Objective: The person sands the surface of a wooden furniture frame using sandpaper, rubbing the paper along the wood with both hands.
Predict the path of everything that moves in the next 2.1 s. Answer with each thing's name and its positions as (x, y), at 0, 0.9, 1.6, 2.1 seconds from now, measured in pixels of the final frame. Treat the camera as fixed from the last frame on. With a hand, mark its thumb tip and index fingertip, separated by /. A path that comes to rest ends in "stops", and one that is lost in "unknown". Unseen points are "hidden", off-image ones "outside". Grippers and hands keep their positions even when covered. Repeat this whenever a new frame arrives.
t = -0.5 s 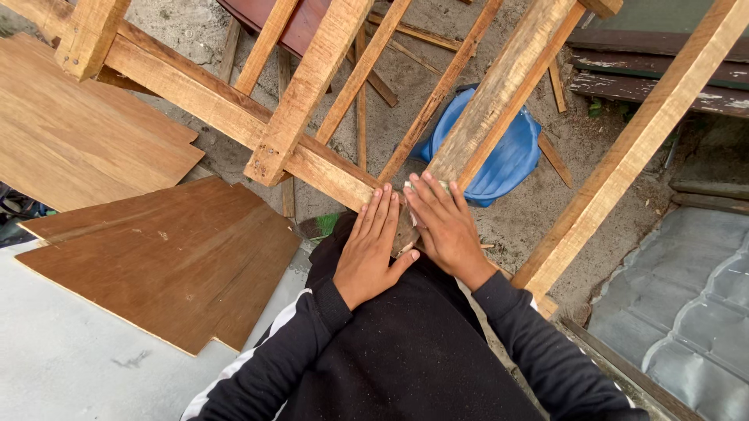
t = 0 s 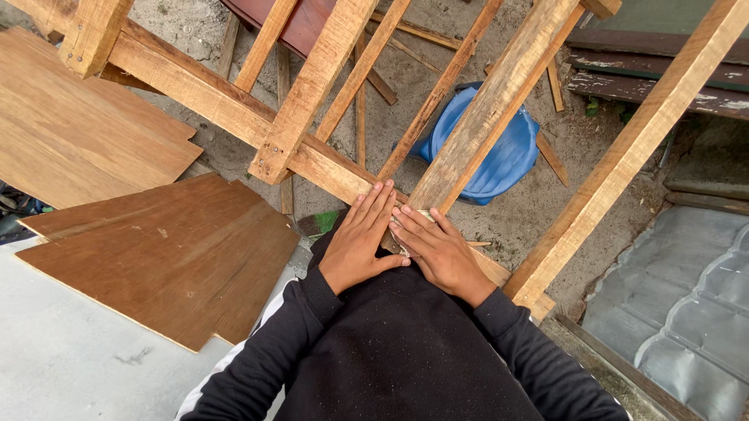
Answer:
piece of sandpaper: (400, 232) (432, 211) (431, 189) (437, 181)
left hand: (412, 263)/(394, 189) (438, 246)/(411, 209) (436, 239)/(406, 206) (433, 241)/(408, 207)
right hand: (406, 252)/(391, 224) (428, 223)/(417, 198) (435, 204)/(410, 192) (431, 210)/(412, 190)

